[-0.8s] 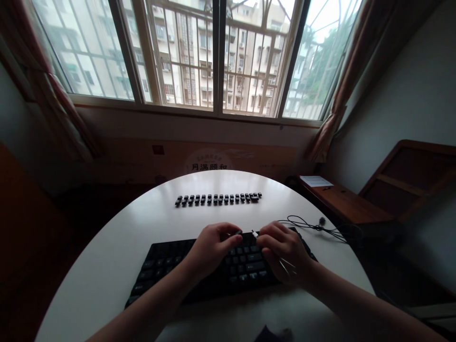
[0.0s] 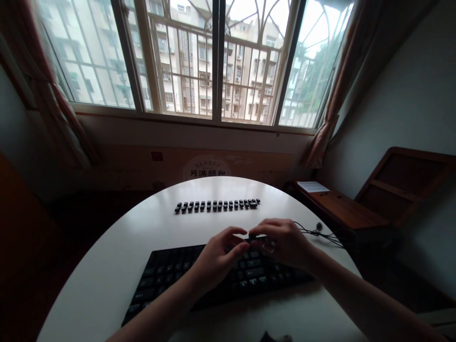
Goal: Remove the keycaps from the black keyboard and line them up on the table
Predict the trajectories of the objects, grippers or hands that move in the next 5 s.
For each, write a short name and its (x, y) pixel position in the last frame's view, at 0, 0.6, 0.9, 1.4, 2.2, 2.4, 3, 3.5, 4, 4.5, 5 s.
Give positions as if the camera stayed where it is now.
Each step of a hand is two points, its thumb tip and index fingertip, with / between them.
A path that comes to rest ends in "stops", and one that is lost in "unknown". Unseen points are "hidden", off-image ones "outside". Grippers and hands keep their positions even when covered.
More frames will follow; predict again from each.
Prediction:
keycap puller with black handle and metal ends: (269, 246) hidden hidden hidden hidden hidden hidden hidden hidden (284, 193) (272, 218)
black keycap: (252, 236) (259, 204) stops
left hand: (248, 246)/(248, 238) (239, 253)/(242, 249) stops
right hand: (256, 237)/(251, 231) (262, 206)/(258, 204) (262, 207)/(258, 201) (262, 206)/(258, 203) (265, 200)/(260, 197) (268, 202)/(257, 199) (266, 202)/(258, 199) (266, 204)/(257, 199) (269, 196)/(262, 190) (289, 179)/(275, 189) (274, 214)/(269, 219)

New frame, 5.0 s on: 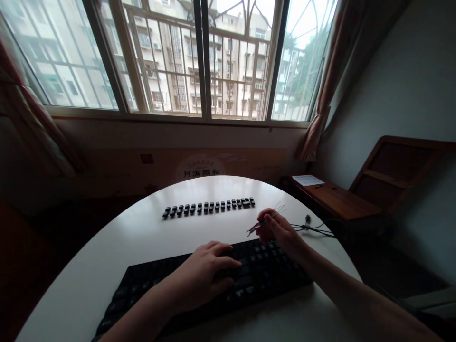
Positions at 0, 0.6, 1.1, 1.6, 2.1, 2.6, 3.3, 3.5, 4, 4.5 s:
keycap puller with black handle and metal ends: (264, 220) (262, 231) (264, 232) (262, 232) (260, 237) (266, 236) (265, 270) (263, 275) (267, 254) (264, 269)
black keycap: hidden hidden hidden hidden hidden hidden (235, 257) (232, 258) (228, 247) (233, 261)
left hand: (229, 283)/(243, 268) (230, 278)/(241, 268) (231, 277)/(242, 268) (232, 277)/(242, 268) (232, 277)/(242, 268) (231, 279)/(241, 269) (238, 260)/(241, 251) (240, 261)/(241, 258) (233, 250)/(237, 247) (244, 263)/(246, 261)
right hand: (265, 217)/(260, 222) (258, 230)/(260, 237) (258, 233)/(262, 239) (257, 233)/(262, 240) (256, 246)/(259, 247) (261, 236)/(263, 243) (262, 279)/(259, 276) (259, 284)/(254, 284) (263, 256)/(256, 256) (246, 267)/(235, 260)

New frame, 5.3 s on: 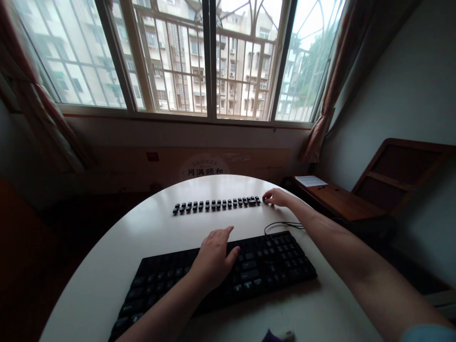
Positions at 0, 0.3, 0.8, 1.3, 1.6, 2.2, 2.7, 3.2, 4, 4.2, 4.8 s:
keycap puller with black handle and metal ends: hidden hidden hidden hidden hidden (277, 224) (277, 225) (276, 229) (288, 220) (286, 227) (277, 275)
black keycap: hidden hidden hidden hidden hidden hidden hidden hidden (276, 231) (269, 231) (248, 255)
left hand: (236, 248)/(234, 228) (238, 244)/(234, 228) (238, 244)/(235, 229) (238, 245)/(234, 229) (238, 246)/(234, 229) (241, 255)/(247, 243) (244, 260)/(249, 248) (243, 259)/(249, 246) (245, 260)/(250, 248) (248, 261)/(252, 248) (248, 258)/(244, 264)
right hand: (266, 203)/(262, 201) (265, 204)/(262, 201) (264, 205)/(262, 200) (264, 205)/(262, 202) (264, 198)/(264, 195) (274, 224)/(270, 226) (275, 221)/(275, 228) (271, 228)/(272, 234) (287, 215)/(285, 223) (280, 230)/(281, 232) (274, 279)/(270, 282)

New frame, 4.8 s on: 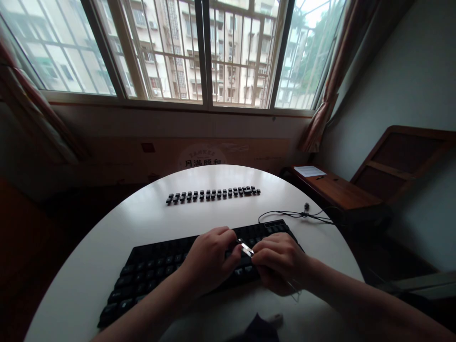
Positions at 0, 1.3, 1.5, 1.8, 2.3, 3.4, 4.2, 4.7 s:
keycap puller with black handle and metal ends: (265, 263) (265, 259) (267, 258) hidden hidden hidden hidden (284, 181)
black keycap: (237, 243) (241, 248) (242, 248) (254, 224) (265, 188) (263, 190) stops
left hand: (238, 246)/(233, 252) (241, 254)/(240, 260) (242, 253)/(239, 259) (239, 245)/(239, 247) (235, 249)/(240, 241) stops
right hand: (262, 266)/(258, 270) (254, 257)/(246, 252) (251, 257)/(246, 249) (260, 227)/(255, 222) (265, 189)/(265, 189) (265, 191)/(262, 186) (264, 186)/(264, 185) (290, 164)/(271, 178)

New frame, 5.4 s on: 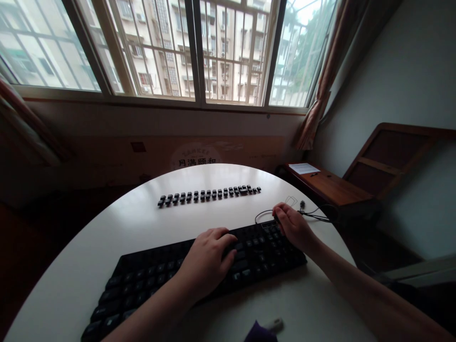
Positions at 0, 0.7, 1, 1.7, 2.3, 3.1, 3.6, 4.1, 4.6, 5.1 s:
keycap puller with black handle and metal ends: (280, 215) (277, 219) (274, 223) (271, 226) (287, 214) (270, 276) (262, 275) (263, 274) (270, 262) (263, 277)
black keycap: hidden hidden hidden hidden (276, 219) (238, 249) (237, 247) (236, 244) (241, 252) (247, 263)
left hand: (233, 251)/(238, 243) (234, 252)/(238, 243) (234, 252)/(239, 243) (234, 253)/(239, 244) (234, 252)/(237, 243) (243, 259)/(238, 260) (238, 258)/(234, 264) (234, 254)/(228, 261) (238, 262)/(234, 268) (243, 273)/(245, 279)
right hand: (276, 209)/(275, 217) (273, 217)/(272, 221) (272, 220)/(270, 224) (268, 223)/(267, 227) (284, 209)/(281, 216) (268, 281)/(266, 286) (264, 283)/(264, 289) (261, 279)/(262, 283) (269, 265)/(260, 265) (255, 275)/(250, 271)

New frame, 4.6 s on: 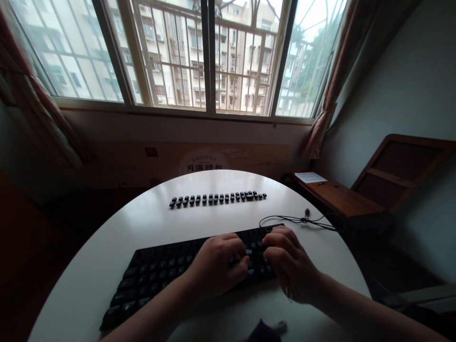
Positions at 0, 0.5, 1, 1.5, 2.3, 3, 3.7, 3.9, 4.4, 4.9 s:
keycap puller with black handle and metal ends: (275, 260) (268, 275) hidden hidden hidden hidden hidden hidden (294, 166) (286, 207)
black keycap: (247, 254) (253, 265) (271, 211) (273, 195) (269, 195) stops
left hand: (244, 260)/(241, 265) (249, 271)/(251, 276) (243, 250)/(245, 252) (239, 252)/(239, 239) stops
right hand: (274, 263)/(265, 262) (260, 273)/(256, 268) (271, 217)/(269, 212) (272, 194)/(272, 194) (270, 195)/(267, 187) (266, 196)/(264, 195) (270, 195)/(268, 194) (271, 195)/(268, 192) (300, 155)/(282, 162) (282, 207)/(278, 205)

